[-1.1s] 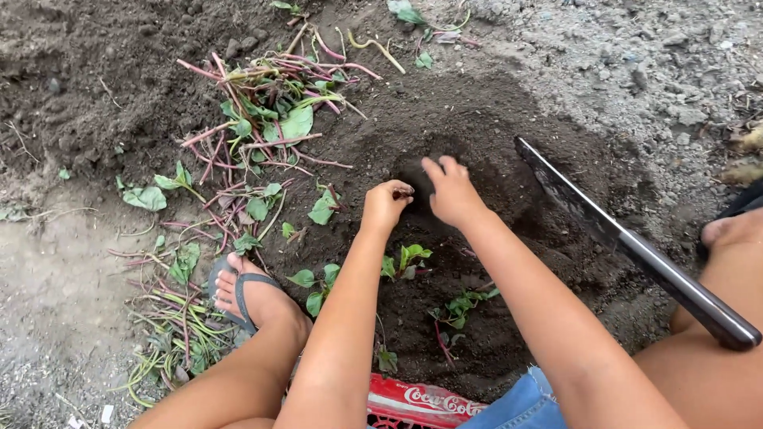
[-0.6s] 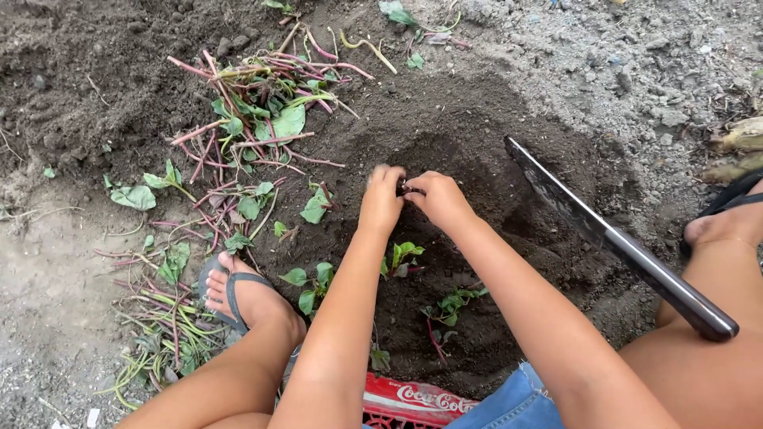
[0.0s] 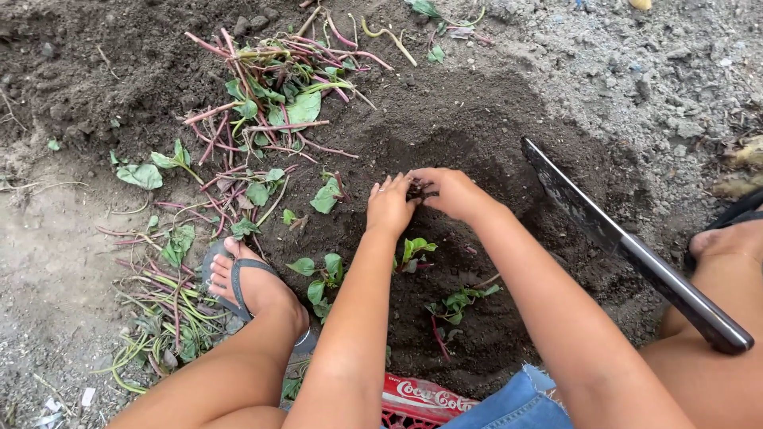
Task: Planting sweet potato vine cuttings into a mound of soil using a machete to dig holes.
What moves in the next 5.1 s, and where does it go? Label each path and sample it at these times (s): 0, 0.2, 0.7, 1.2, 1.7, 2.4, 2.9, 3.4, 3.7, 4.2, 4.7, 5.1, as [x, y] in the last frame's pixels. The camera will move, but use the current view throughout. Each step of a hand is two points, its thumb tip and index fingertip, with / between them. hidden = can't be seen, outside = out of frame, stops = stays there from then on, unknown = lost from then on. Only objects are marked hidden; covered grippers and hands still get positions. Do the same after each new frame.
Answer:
machete with black handle: [627, 243] [627, 243] [627, 243] [618, 241] [538, 192] [491, 166] [477, 181] [478, 176] [533, 173] [616, 238] [605, 231] [622, 261]
left hand: [417, 201]/[410, 176] [416, 203]/[414, 178] [412, 201]/[411, 176] [408, 201]/[415, 180] [393, 209]/[398, 188] [394, 207]/[397, 192] [395, 206]/[399, 193] [396, 206]/[401, 193] [390, 209]/[399, 191] [397, 174]/[407, 150] [225, 207]/[213, 188] [262, 222]/[232, 210]
right hand: [430, 203]/[416, 174] [449, 166]/[420, 136] [439, 206]/[423, 183] [601, 246]/[602, 203] [538, 206]/[539, 185] [480, 166]/[473, 161] [475, 184]/[465, 179] [471, 181]/[465, 177] [508, 184]/[533, 188] [594, 242]/[602, 246] [578, 236]/[610, 194] [515, 227]/[529, 180]

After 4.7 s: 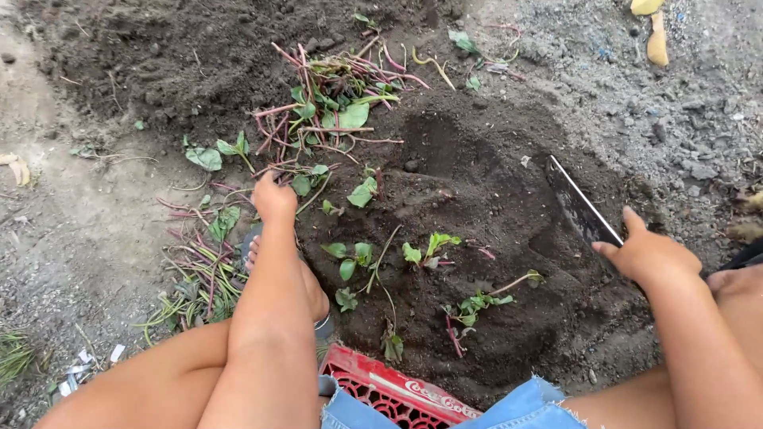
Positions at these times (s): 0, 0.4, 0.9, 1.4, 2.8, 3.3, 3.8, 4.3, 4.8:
machete with black handle: [622, 244] [637, 273] stops
leafy green vine cutting: hidden hidden [290, 194] [247, 189] [569, 247] [734, 236] [687, 236] [579, 237] [490, 271]
bare brownish vine stem: hidden hidden hidden [280, 217] [549, 271] [563, 275] [414, 170] [317, 94] [493, 186]
left hand: [278, 189]/[270, 173] [304, 210]/[279, 197] [297, 219]/[293, 210] [249, 189]/[246, 193] [518, 285]/[516, 252] [490, 296]/[499, 265] [365, 159]/[363, 147] [273, 136]/[277, 140] [445, 244]/[430, 209]
right hand: [597, 241]/[628, 208] [540, 222]/[555, 185] [525, 232]/[533, 194] [539, 240]/[545, 197] [616, 273]/[569, 256] [710, 262]/[661, 249] [673, 278]/[613, 236] [586, 287]/[548, 247] [526, 309]/[503, 273]

